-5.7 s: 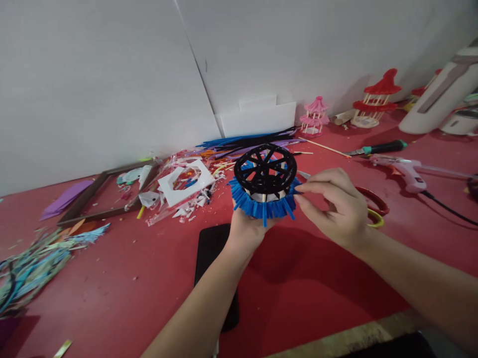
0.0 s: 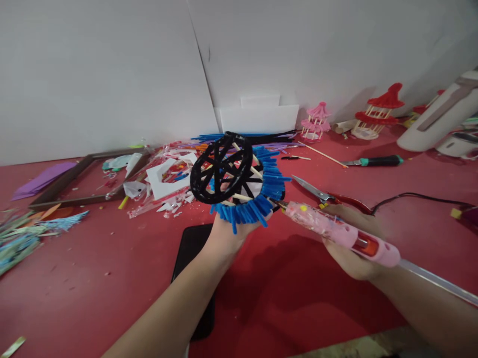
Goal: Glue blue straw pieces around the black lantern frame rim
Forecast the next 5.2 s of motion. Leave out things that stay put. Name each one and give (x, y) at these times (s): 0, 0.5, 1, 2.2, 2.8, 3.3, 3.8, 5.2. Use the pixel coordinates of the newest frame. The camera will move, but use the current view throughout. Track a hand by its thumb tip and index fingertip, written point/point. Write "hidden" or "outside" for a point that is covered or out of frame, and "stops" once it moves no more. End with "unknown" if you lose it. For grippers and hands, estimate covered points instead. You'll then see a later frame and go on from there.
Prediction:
black lantern frame with blue fringe: (238, 181) (212, 177) (210, 175) (215, 176) (229, 177) (230, 177) (211, 173) (249, 181)
pink hot glue gun: hidden (408, 188) (376, 188) stops
left hand: (275, 217)/(255, 199) (249, 191)/(232, 186) (247, 191)/(230, 180) (249, 191)/(236, 180) (253, 199)/(236, 184) (257, 200)/(236, 184) (249, 190)/(234, 180) (281, 216)/(268, 196)

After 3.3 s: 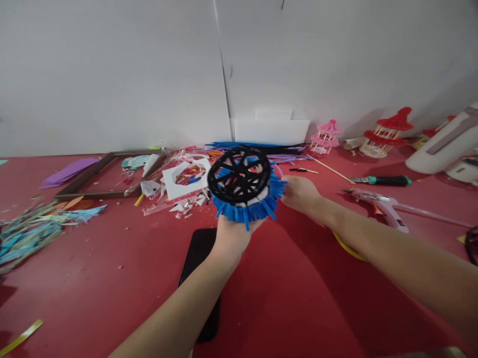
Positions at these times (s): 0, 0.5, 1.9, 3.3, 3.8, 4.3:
black lantern frame with blue fringe: (244, 184) (228, 180) (263, 190) (272, 195) stops
short blue straw piece: hidden hidden (294, 218) (305, 215) stops
left hand: (269, 208)/(249, 191) (262, 198)/(247, 187) (291, 226)/(279, 205) (297, 235)/(288, 199) (291, 237)/(280, 216) (289, 236)/(278, 220)
right hand: (274, 199)/(273, 190) (291, 187)/(277, 181) (305, 221)/(298, 224) (302, 233)/(299, 231) (304, 236)/(299, 231) (310, 234)/(300, 229)

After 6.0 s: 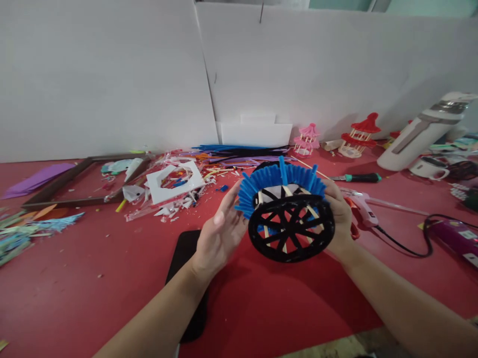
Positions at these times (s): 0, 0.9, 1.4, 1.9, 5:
black lantern frame with blue fringe: (285, 209) (272, 209) (269, 207) (253, 206) (236, 228)
yellow-handled scissors: (314, 216) (314, 216) (314, 216) (314, 216) (321, 269)
left hand: (223, 209)/(245, 186) (248, 230)/(236, 186) (247, 221)/(234, 185) (221, 219)/(239, 196) (202, 255)/(201, 226)
right hand: (302, 203)/(295, 207) (302, 201)/(297, 204) (302, 196)/(298, 179) (330, 230)/(321, 221) (315, 286)/(318, 302)

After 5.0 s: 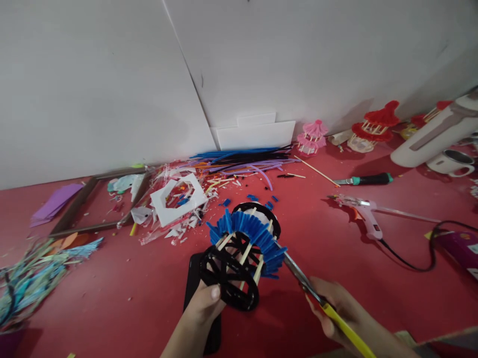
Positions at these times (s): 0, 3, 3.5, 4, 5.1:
left hand: (215, 287)/(211, 254) (209, 291)/(224, 241) (211, 290)/(233, 240) (204, 289)/(225, 242) (203, 290)/(219, 238)
right hand: (318, 321)/(320, 319) (314, 319)/(317, 316) (314, 324)/(317, 317) (312, 318)/(316, 314) (308, 321)/(323, 319)

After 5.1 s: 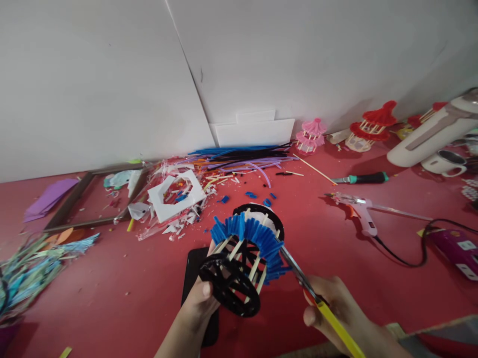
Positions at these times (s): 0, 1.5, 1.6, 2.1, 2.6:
left hand: (200, 285)/(217, 235) (190, 288)/(209, 246) (188, 285)/(205, 246) (185, 287)/(206, 244) (194, 283)/(211, 232)
right hand: (303, 313)/(317, 312) (316, 324)/(319, 314) (316, 324)/(318, 315) (308, 317)/(319, 317) (311, 313)/(317, 313)

